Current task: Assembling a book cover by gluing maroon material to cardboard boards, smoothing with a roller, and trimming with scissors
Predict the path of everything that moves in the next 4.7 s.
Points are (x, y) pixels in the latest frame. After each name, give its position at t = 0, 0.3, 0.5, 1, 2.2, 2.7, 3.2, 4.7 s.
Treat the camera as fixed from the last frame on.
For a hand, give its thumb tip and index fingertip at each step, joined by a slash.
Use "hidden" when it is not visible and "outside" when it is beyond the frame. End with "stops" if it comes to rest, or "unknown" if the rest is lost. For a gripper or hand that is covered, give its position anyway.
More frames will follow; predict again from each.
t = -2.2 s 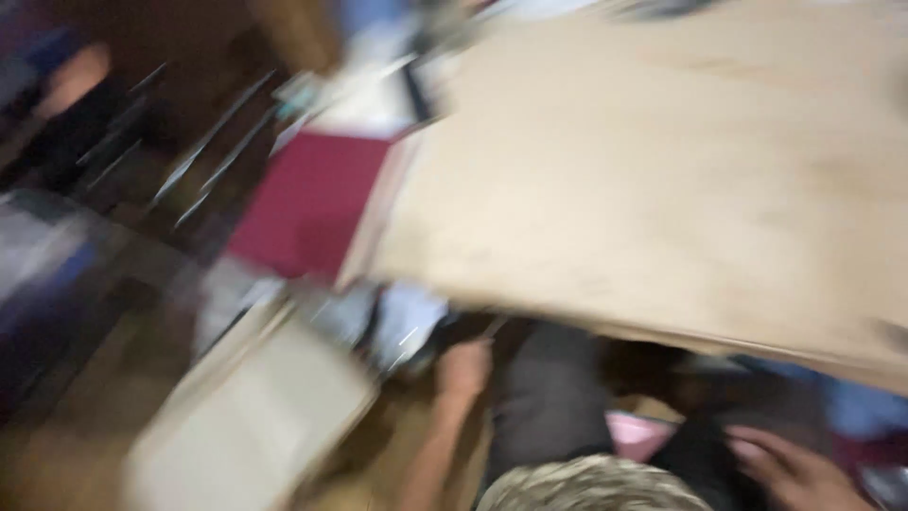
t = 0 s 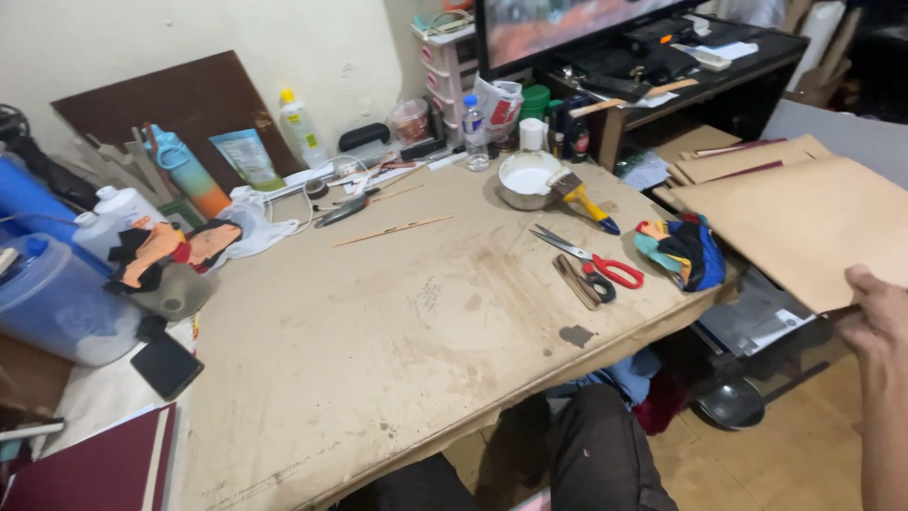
maroon cover sheet with tan backing: (809, 227) (779, 192) (600, 280) (438, 384) (315, 445) (52, 374) (386, 411) (399, 402)
cream book block: hidden hidden hidden (488, 453) (449, 397) (510, 355) (562, 319) (495, 342)
right hand: (839, 266)/(851, 243) (859, 271)/(836, 204) (635, 348)/(629, 299) (539, 454)/(536, 469) (496, 393)/(498, 383) unknown

